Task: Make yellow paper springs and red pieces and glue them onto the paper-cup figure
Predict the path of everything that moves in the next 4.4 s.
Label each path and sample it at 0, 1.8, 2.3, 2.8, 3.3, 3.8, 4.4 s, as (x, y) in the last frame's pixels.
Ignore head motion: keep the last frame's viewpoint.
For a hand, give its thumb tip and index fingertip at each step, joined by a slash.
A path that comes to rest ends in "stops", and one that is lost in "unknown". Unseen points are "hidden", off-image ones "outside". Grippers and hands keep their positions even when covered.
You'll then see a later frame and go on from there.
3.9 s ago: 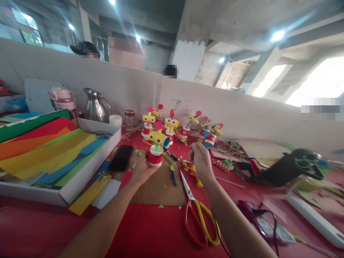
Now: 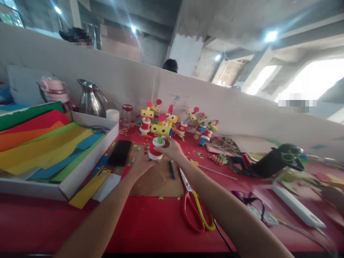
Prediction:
red paper-cup figure with yellow head and green neck: (158, 143) (196, 134) stops
right hand: (155, 149)/(159, 141) (194, 136)/(195, 131) (195, 137)/(196, 131) unknown

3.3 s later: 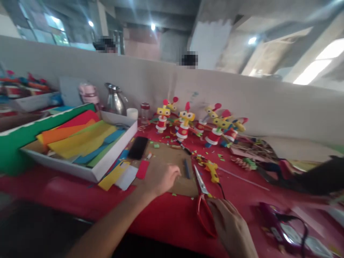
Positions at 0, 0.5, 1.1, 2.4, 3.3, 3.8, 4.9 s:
blue pen-shaped craft knife: (187, 168) (187, 168) (187, 168) (187, 168) (187, 168) (187, 167) (178, 160)
small clear cap: (149, 156) (149, 156) (149, 156) (149, 156) (149, 156) (149, 156) (160, 154)
small red paper piece: (142, 169) (142, 169) (142, 169) (142, 169) (142, 169) (144, 168) (155, 174)
yellow hot glue gun: (212, 170) (212, 170) (212, 170) (212, 170) (229, 170) stops
left hand: (176, 172)/(179, 177) (109, 187)/(113, 182) (137, 166)/(139, 160) (146, 178)/(146, 174) (146, 178)/(146, 175) (140, 175)/(144, 166) (160, 155)/(159, 157)
right hand: (211, 205)/(206, 203) (202, 213)/(199, 206) (204, 213)/(202, 211) (223, 214)/(217, 204) (233, 174)/(234, 176) (188, 176)/(189, 169) (185, 165)/(180, 162)

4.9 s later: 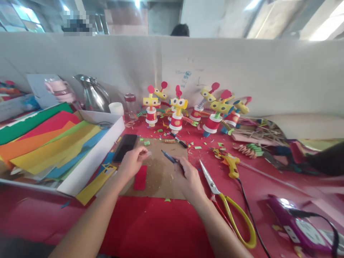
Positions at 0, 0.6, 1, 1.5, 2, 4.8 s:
blue pen-shaped craft knife: (170, 158) (167, 162) (166, 165) (171, 148) (146, 135) (147, 137)
small clear cap: (148, 153) (154, 159) (156, 162) (162, 143) (139, 134) hidden
yellow paper sheet: (56, 149) (56, 149) (56, 149) (56, 149) (56, 149) (111, 187)
left hand: (148, 155)/(148, 157) (155, 158)/(156, 158) (155, 161)/(158, 160) (151, 157)/(154, 157) (153, 171)/(155, 167) (93, 181)/(100, 174)
right hand: (176, 165)/(171, 161) (173, 166)/(167, 159) (172, 167)/(167, 164) (173, 152)/(168, 150) (146, 134)/(145, 134) (177, 221)/(177, 216)

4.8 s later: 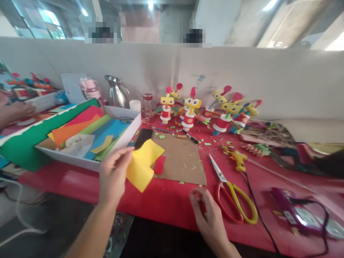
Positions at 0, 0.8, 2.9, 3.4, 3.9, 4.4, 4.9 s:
small red paper piece: (159, 165) (161, 163) (137, 160) stops
yellow paper sheet: (143, 163) (195, 157) (174, 172) (171, 165) (171, 165) (169, 162) (170, 162)
left hand: (135, 155)/(136, 152) (165, 177)/(166, 167) (152, 175)/(164, 176) (153, 169)/(162, 167) (153, 170)/(162, 170) (170, 171)/(174, 176) (173, 171)/(170, 173)
right hand: (193, 195)/(193, 192) (194, 165)/(194, 150) (232, 195)/(225, 184) (201, 186)/(197, 169) (187, 180)/(185, 179) (187, 175)/(185, 177) (191, 174)/(189, 177)

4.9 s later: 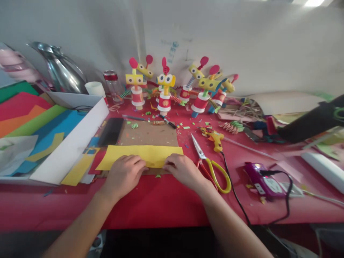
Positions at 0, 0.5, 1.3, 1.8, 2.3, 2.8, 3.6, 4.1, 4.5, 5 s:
yellow paper sheet: (142, 156) (143, 156) (145, 157) (145, 157) (147, 160) (149, 158) (140, 158) (143, 158) (143, 159) (146, 160)
left hand: (145, 166)/(142, 169) (144, 164)/(139, 167) (118, 166)/(115, 168) (132, 165)/(129, 169) (118, 160)/(118, 162) (122, 154)/(120, 157) (130, 169)/(135, 157) (139, 180)/(139, 160) (140, 178)/(126, 157) (128, 160)/(130, 156)
right hand: (166, 166)/(165, 169) (167, 165)/(171, 167) (168, 166)/(171, 167) (168, 165)/(170, 168) (176, 158)/(174, 158) (175, 155)/(175, 153) (173, 160)/(169, 159) (146, 178)/(148, 161) (162, 178)/(173, 160) (163, 176)/(174, 160)

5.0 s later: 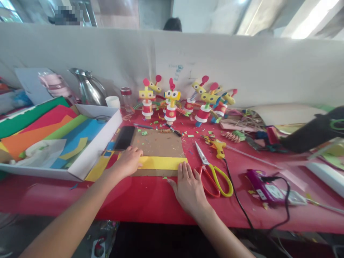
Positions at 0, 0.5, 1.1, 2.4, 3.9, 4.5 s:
yellow paper sheet: (155, 163) (143, 143) (139, 146) (141, 149) (137, 141) (138, 132)
left hand: (139, 163)/(141, 159) (136, 155)/(133, 154) (138, 129)/(136, 130) (127, 126)/(126, 126) (134, 127)/(134, 127) (152, 136)/(152, 138)
right hand: (170, 178)/(180, 164) (169, 164)/(171, 151) (155, 157)/(157, 163) (162, 160)/(168, 166) (159, 154)/(162, 161) (159, 152)/(162, 163)

